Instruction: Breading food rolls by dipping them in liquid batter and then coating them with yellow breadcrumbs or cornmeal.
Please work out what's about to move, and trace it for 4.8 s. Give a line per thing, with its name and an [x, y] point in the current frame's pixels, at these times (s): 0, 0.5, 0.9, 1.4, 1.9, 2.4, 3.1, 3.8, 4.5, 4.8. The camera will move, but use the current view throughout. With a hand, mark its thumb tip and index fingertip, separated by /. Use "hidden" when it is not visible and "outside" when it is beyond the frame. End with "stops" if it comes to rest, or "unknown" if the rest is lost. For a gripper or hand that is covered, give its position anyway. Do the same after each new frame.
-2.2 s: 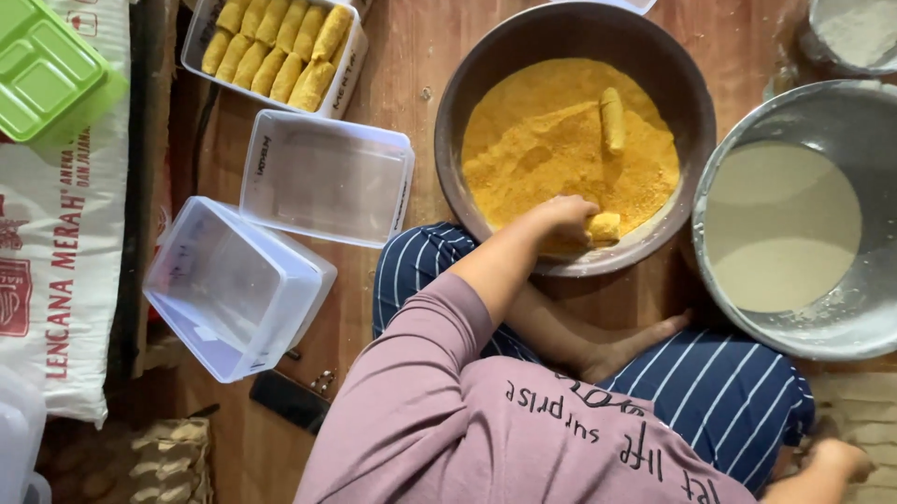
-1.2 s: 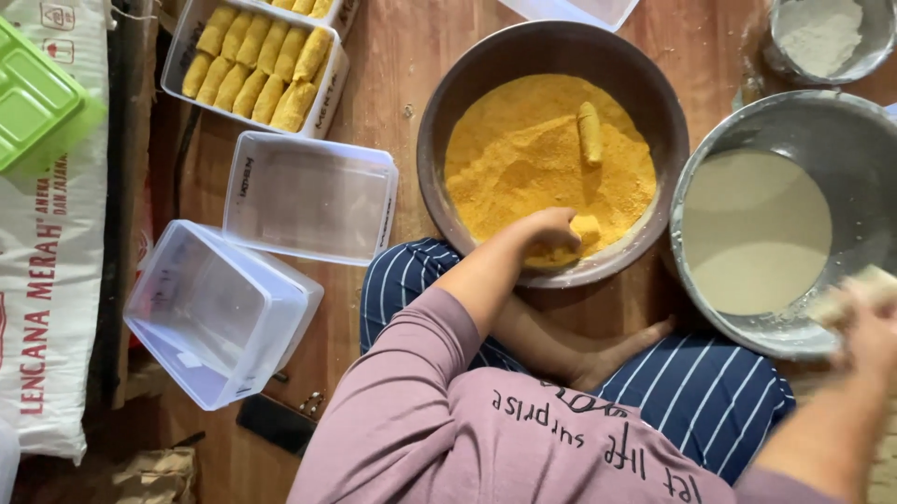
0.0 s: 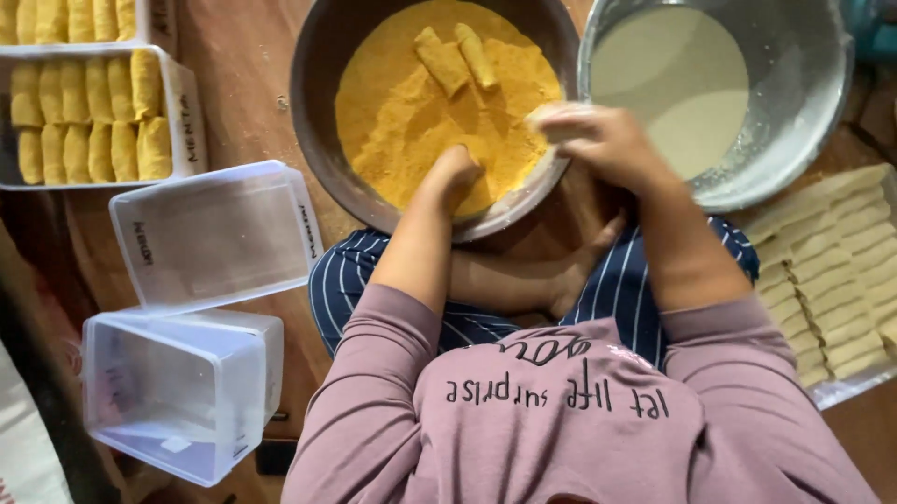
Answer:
food roll: [558, 118] [526, 148] [524, 155] [531, 154] [503, 74] [499, 50] stops
food roll: hidden hidden hidden [790, 262] [688, 117] [704, 109] [531, 167] [519, 152] [508, 83] [498, 105]
food roll: hidden hidden hidden hidden hidden hidden hidden hidden [867, 234] [727, 110]
left hand: [477, 169]/[474, 174] [512, 165]/[505, 146] [515, 129]/[495, 122] [524, 174]/[537, 147] [514, 110]/[492, 67] [515, 185]/[496, 151] [515, 134]/[497, 159] [504, 117]/[496, 117] [480, 110]/[458, 106] [495, 103]/[503, 107]
right hand: [558, 152]/[541, 127] [799, 145]/[809, 134] [825, 267]/[822, 264] [823, 258]/[812, 248] [710, 129]/[710, 129] [714, 89]/[714, 82] [566, 165]/[563, 151] [847, 270]/[836, 266] [882, 232]/outside [734, 114]/[746, 100]

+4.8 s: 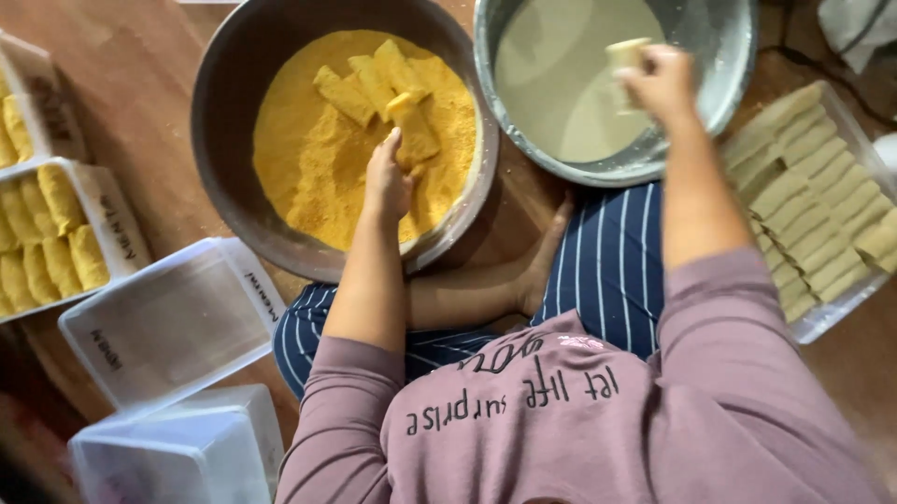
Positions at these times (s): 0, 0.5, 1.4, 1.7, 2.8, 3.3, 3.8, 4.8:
food roll: [412, 127] [432, 68] stops
food roll: [629, 73] [587, 84] [417, 182] [420, 164] [396, 124] [333, 58] stops
food roll: hidden hidden hidden hidden [595, 81] [623, 78] [559, 63] [440, 170]
left hand: [393, 133]/[406, 133] [413, 127]/[417, 100] [467, 196]/[454, 179] [444, 157]/[434, 147] [389, 139]/[384, 113] [451, 173]/[446, 144] [446, 174]/[423, 190] [407, 143]/[415, 154]
right hand: [627, 78]/[635, 62] [578, 76]/[575, 64] [545, 112]/[540, 105] [791, 130]/[810, 115] [600, 93]/[608, 89] [631, 54]/[616, 50] [552, 107]/[568, 56] [822, 219]/[815, 224]

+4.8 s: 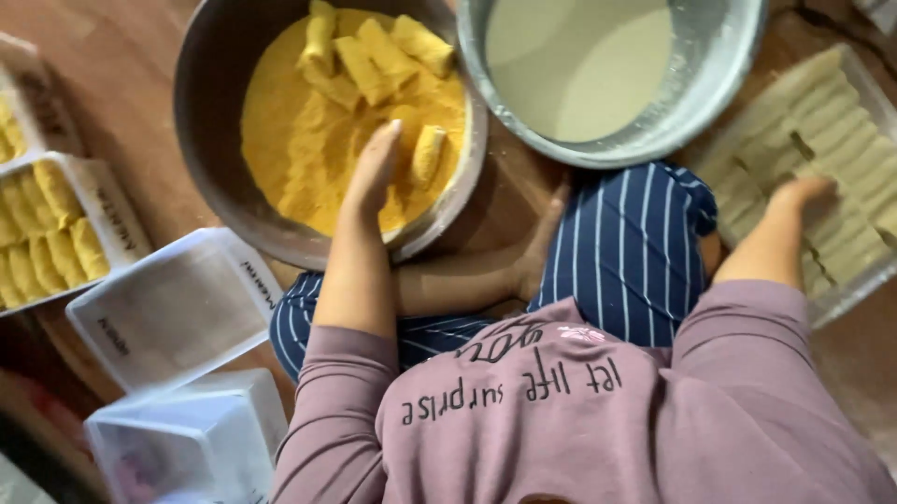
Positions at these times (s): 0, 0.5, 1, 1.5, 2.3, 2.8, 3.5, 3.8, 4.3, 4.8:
food roll: [428, 155] [430, 161] [341, 127] [282, 125] stops
food roll: hidden [820, 122] [590, 52] [585, 50] [416, 172] [416, 172] [418, 163] [390, 141] [264, 87] [264, 87]
food roll: hidden hidden hidden hidden hidden hidden [816, 186] [815, 50] [572, 53] [556, 51]
left hand: [391, 129]/[401, 141] [410, 183]/[421, 147] [358, 132]/[348, 127] [408, 145]/[400, 111] [397, 145]/[403, 165] [382, 140]/[357, 154] [406, 191]/[407, 154] [391, 149]/[388, 129] [314, 115]/[282, 99] [353, 132]/[347, 119]
right hand: [834, 183]/[827, 189] [829, 116]/[850, 109] [587, 69]/[600, 46] [579, 24]/[564, 29] [435, 144]/[424, 141] [813, 186]/[842, 185] [827, 188]/[832, 183] [820, 57]/[812, 48] [578, 52]/[579, 43] [538, 58]/[536, 43]

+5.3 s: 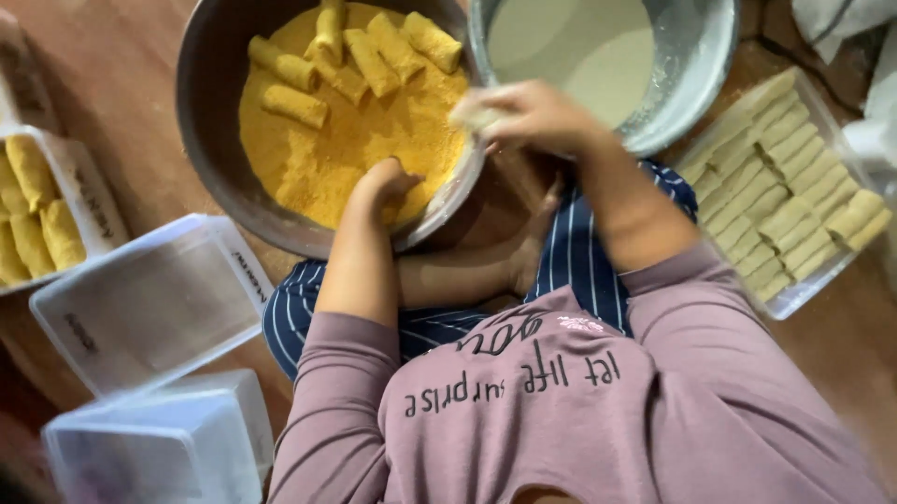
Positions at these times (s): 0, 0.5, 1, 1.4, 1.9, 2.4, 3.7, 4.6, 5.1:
food roll: [479, 115] [424, 157] [424, 151] [425, 172] [380, 108] [344, 172] stops
food roll: hidden hidden [808, 207] [803, 188] [580, 51] [574, 60] [446, 159] [426, 163] [377, 125]
food roll: hidden hidden hidden hidden hidden hidden hidden [796, 111] [559, 76]
left hand: [421, 183]/[402, 192] [438, 178]/[424, 163] [405, 142]/[409, 131] [410, 191]/[424, 156] [369, 125]/[351, 90] [422, 183]/[417, 191] [438, 155]/[415, 142] [422, 185]/[428, 153] [350, 117]/[356, 100]
right hand: [491, 135]/[468, 99] [720, 113]/[724, 101] [802, 209]/[824, 209] [806, 182]/[821, 184] [586, 69]/[594, 58] [563, 51]/[561, 44] [756, 137]/[782, 123] [803, 115]/[816, 105] [563, 88]/[569, 72]

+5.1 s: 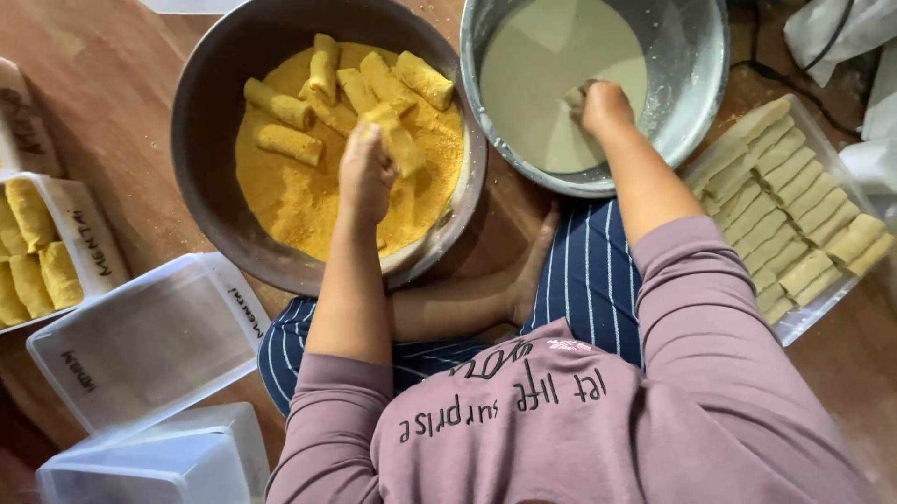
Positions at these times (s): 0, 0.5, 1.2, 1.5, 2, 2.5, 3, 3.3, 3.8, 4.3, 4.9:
food roll: [397, 140] [380, 34] stops
food roll: [577, 101] [574, 102] [441, 173] [411, 167] [432, 172] [441, 171] [370, 86] [373, 53] stops
food roll: hidden hidden hidden hidden [824, 286] [836, 204] [586, 93] [589, 90] [575, 82] [442, 170] [442, 164]
left hand: [375, 133]/[382, 117] [446, 195]/[433, 160] [429, 160]/[436, 191] [449, 191]/[434, 180] [437, 148]/[443, 140] [443, 187]/[450, 162] [371, 125]/[346, 90] [432, 135]/[431, 112] [431, 199]/[405, 184] [460, 176]/[449, 161] [477, 171]/[446, 151]
right hand: [580, 113]/[587, 98] [573, 84]/[560, 90] [480, 147]/[475, 142] [727, 140]/[730, 133] [814, 281]/[842, 289] [869, 191]/[861, 187] [588, 105]/[601, 83] [578, 79]/[577, 63] [556, 80]/[576, 33] [521, 131]/[518, 122] outside

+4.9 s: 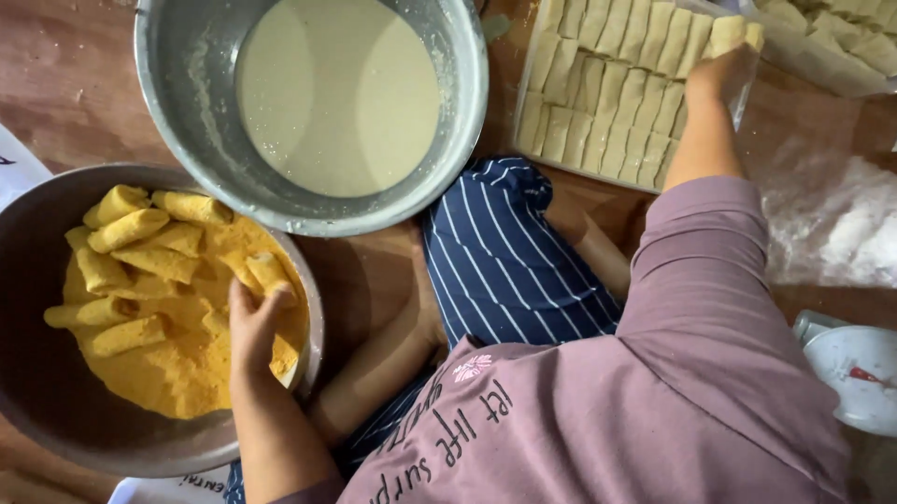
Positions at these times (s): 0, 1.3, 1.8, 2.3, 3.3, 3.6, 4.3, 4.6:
food roll: [271, 277] [271, 297] [115, 339] [140, 331] stops
food roll: [727, 38] [580, 58] [319, 125] [290, 145] [232, 327] [242, 316] [230, 305] [252, 319]
left hand: [275, 288]/[245, 283] [250, 351]/[244, 330] [94, 386]/[46, 398] [263, 324]/[228, 294] [208, 305]/[241, 300] [263, 332]/[240, 316] [254, 318]/[246, 304] [244, 313]/[237, 309]
right hand: [725, 45]/[734, 39] [582, 48]/[572, 49] [311, 127]/[333, 133] [267, 130]/[259, 139] [229, 315]/[218, 322] [204, 252]/[198, 250] [297, 206]/[291, 205] [305, 198]/[299, 197]

